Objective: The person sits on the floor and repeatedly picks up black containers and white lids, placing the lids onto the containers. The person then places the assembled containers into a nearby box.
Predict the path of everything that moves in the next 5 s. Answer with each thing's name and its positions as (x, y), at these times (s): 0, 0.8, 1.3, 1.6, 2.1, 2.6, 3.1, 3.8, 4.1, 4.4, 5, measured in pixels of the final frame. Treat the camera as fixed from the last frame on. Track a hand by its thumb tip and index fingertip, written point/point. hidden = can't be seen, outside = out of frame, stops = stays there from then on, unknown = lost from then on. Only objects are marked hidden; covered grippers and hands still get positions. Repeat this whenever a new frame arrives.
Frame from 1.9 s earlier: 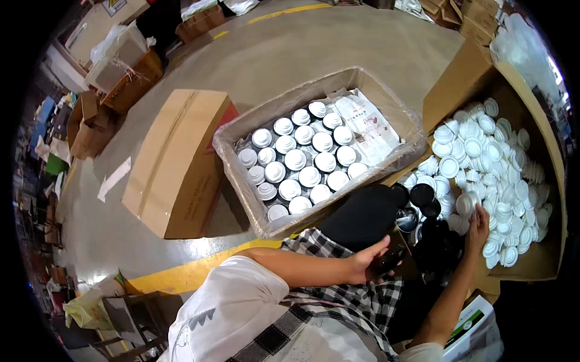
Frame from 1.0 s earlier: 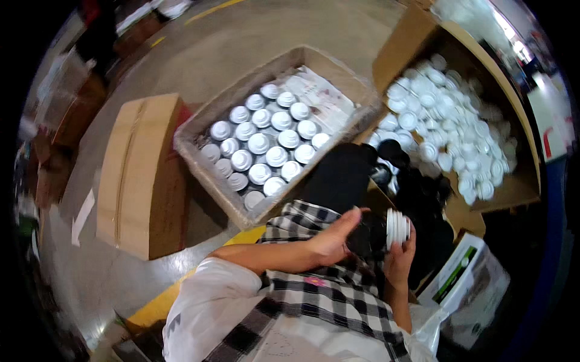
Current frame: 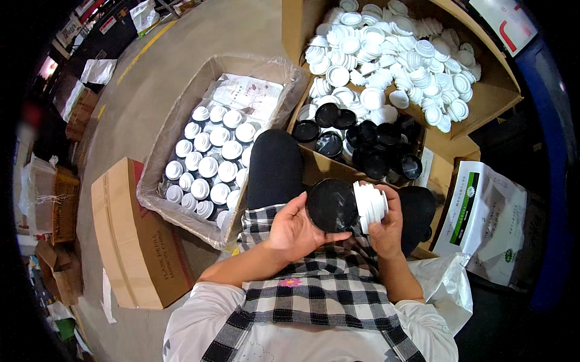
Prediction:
white ridged lid: (370, 206) (349, 193) (355, 197) (356, 187) (353, 151) (236, 99) (257, 115) stops
round black container: (332, 205) (336, 187) (344, 188) (354, 174) (276, 131) (236, 112) hidden hidden hidden hidden hidden
white ridged lid: (384, 115) (384, 115) (384, 115) (384, 115) (382, 110) (381, 106) (379, 104) (387, 114) (395, 117) (396, 114) (407, 118)
round black container: (327, 115) (327, 115) (327, 115) (327, 115) (327, 115) (327, 115) (327, 115) (329, 112) (330, 110) (371, 104) (386, 107)
left hand: (305, 190)/(338, 187) (318, 192)/(338, 180) (353, 207)/(347, 174) (348, 180)/(347, 165) (340, 134)/(343, 146) (229, 104)/(233, 110) (243, 124)/(241, 120) (327, 125)/(328, 100) (327, 113)/(327, 104) (349, 95)/(364, 100) (356, 100)/(374, 96)
right hand: (367, 226)/(378, 185) (333, 215)/(367, 182) (372, 186)/(366, 170) (376, 170)/(364, 168) (372, 139)/(361, 146) (365, 121)/(369, 114) (378, 127)/(379, 118) (396, 120)/(392, 109) (412, 120)/(395, 114) (401, 126)/(392, 104) (388, 135)/(412, 107)

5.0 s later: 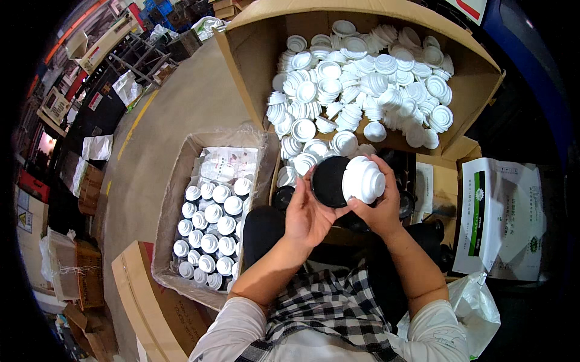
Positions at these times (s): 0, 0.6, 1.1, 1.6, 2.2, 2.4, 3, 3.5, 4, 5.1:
white ridged lid: (363, 180) (354, 195) (347, 192) (346, 183) (288, 160) (235, 156) (252, 166) stops
round black container: (331, 182) (336, 182) (330, 184) (344, 171) (281, 175) (238, 166) hidden hidden hidden hidden
round black container: (405, 205) (405, 205) (405, 205) (405, 205) (405, 205) (405, 198) (409, 192) (318, 182) (297, 157) (323, 164)
white ridged lid: (344, 143) (344, 143) (344, 143) (344, 143) (344, 143) (344, 143) (344, 143) (344, 143) (350, 134) (351, 157)
left hand: (304, 178)/(326, 162) (321, 192)/(334, 170) (349, 200)/(336, 170) (322, 166)/(336, 171) (268, 156)/(279, 153) (225, 159)/(233, 157) (231, 165)/(232, 169) (316, 178)/(323, 176) (279, 155)/(304, 148) (303, 159)/(320, 151)
right hand: (349, 202)/(372, 157) (339, 218)/(366, 169) (337, 223)/(358, 167) (361, 166)/(353, 170) (392, 166)/(396, 158) (412, 196)/(415, 187) (420, 183)/(421, 177) (339, 161)/(338, 153) (355, 134)/(361, 130) (346, 173)/(356, 140)

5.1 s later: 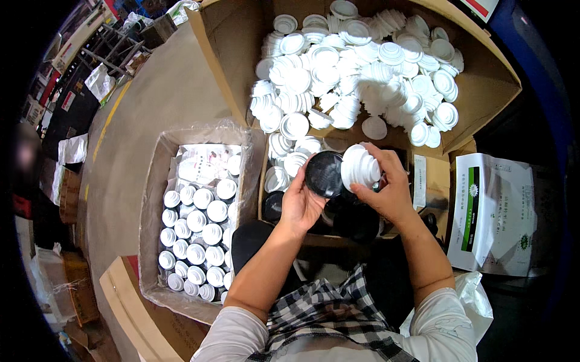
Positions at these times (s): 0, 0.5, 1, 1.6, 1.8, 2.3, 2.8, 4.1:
round black container: (324, 174) (325, 169) (337, 165) (333, 170) (331, 169) (211, 161) (204, 170) (204, 170)
white ridged lid: (360, 168) (341, 176) (347, 177) (333, 179) (331, 177) (202, 155) (199, 167) (199, 167)
round black container: (311, 180) (311, 180) (311, 180) (311, 180) (311, 180) (311, 180) (321, 177) (310, 160)
white ridged lid: (362, 154) (362, 154) (362, 154) (362, 154) (362, 154) (362, 154) (357, 157) (346, 152)
left hand: (299, 167)/(319, 156) (313, 175)/(324, 157) (341, 182)/(333, 158) (314, 166)/(324, 176) (313, 165)/(321, 174) (210, 163)/(227, 157) (330, 184)/(319, 172) (290, 157)/(303, 147)
right hand: (354, 188)/(366, 148) (335, 196)/(352, 156) (352, 167)/(352, 151) (348, 160)/(340, 171) (345, 158)/(339, 169) (360, 142)/(377, 131) (355, 150)/(371, 140) (354, 137)/(351, 131)

